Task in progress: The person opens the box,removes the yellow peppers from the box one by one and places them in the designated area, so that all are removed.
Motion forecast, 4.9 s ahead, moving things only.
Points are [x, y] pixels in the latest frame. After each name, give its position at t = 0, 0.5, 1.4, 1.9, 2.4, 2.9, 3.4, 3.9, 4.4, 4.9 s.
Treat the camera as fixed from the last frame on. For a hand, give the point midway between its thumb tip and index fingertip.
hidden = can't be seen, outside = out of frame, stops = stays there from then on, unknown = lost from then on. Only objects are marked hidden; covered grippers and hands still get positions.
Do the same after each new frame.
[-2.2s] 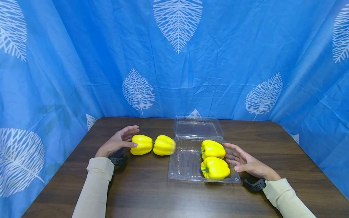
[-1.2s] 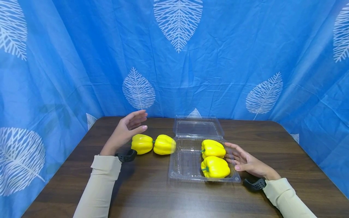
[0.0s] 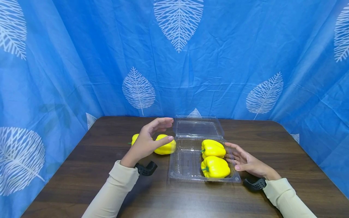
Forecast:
left hand: [173, 129] [186, 139] [202, 154] [208, 157] [213, 162] [216, 165] [214, 167] [214, 166] [214, 164] [213, 161]

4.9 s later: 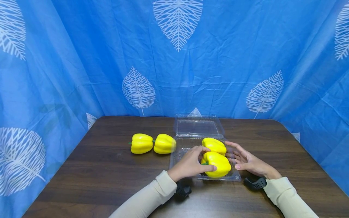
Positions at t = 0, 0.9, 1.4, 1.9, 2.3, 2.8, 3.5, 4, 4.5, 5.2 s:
yellow bell pepper: [216, 165] [216, 163] [216, 162] [213, 157] [209, 154] [197, 153] [180, 151] [167, 151] [159, 152] [156, 159]
left hand: [213, 160] [211, 156] [211, 156] [207, 151] [202, 148] [191, 146] [173, 146] [160, 147] [151, 149] [150, 155]

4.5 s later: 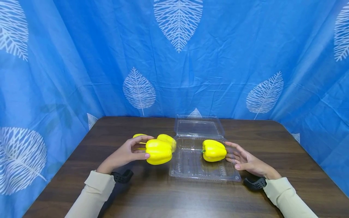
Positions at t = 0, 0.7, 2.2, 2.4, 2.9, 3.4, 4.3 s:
yellow bell pepper: [159, 152] [156, 159] [162, 162] stops
left hand: [152, 149] [150, 155] [157, 158] [158, 158] [158, 159] [156, 156] [162, 144]

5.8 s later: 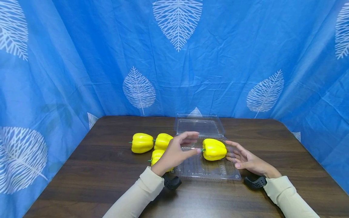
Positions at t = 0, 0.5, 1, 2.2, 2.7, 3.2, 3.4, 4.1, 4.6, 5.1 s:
yellow bell pepper: [214, 150] [214, 150] [214, 150] [215, 149] [215, 151] [216, 153] [216, 153] [206, 149] [196, 147] [182, 146]
left hand: [201, 143] [210, 143] [214, 144] [211, 146] [213, 148] [214, 150] [213, 151] [202, 146] [191, 143] [175, 141]

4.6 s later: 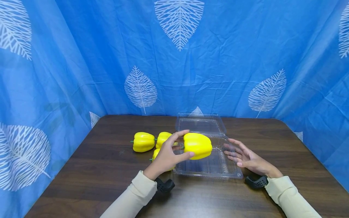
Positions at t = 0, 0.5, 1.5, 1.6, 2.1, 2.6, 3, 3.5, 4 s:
yellow bell pepper: [197, 146] [183, 145] [147, 143] [145, 143] [141, 146] [136, 149] [134, 151] [136, 154] [137, 156]
left hand: [192, 142] [176, 140] [140, 140] [138, 140] [133, 144] [129, 146] [127, 148] [128, 151] [131, 153]

